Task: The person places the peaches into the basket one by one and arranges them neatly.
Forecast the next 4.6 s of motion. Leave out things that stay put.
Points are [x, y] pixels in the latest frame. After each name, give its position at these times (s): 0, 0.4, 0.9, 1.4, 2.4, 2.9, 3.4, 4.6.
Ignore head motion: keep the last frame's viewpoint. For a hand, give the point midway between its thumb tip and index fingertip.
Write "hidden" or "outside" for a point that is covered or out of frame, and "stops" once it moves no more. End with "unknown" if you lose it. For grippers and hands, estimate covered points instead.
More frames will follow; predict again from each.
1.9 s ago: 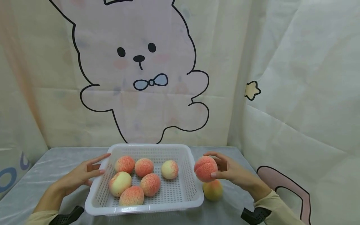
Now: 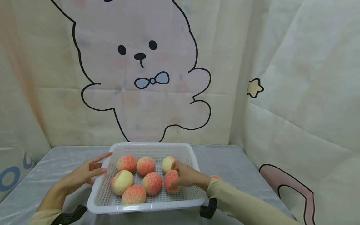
yellow-orange peach: [215, 183] [215, 183] [215, 183] [215, 183] [215, 183] [215, 183] [216, 188] [195, 171]
right hand: [173, 181] [172, 181] [173, 176] [189, 161] [212, 163] [217, 175] [218, 183] [199, 165]

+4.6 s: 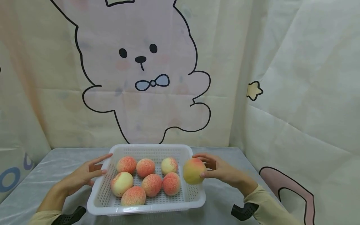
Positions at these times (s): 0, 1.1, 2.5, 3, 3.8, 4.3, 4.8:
yellow-orange peach: [194, 171] [163, 192] [163, 195] stops
right hand: [198, 167] [163, 190] [163, 194] [166, 183] [187, 162] [197, 158] unknown

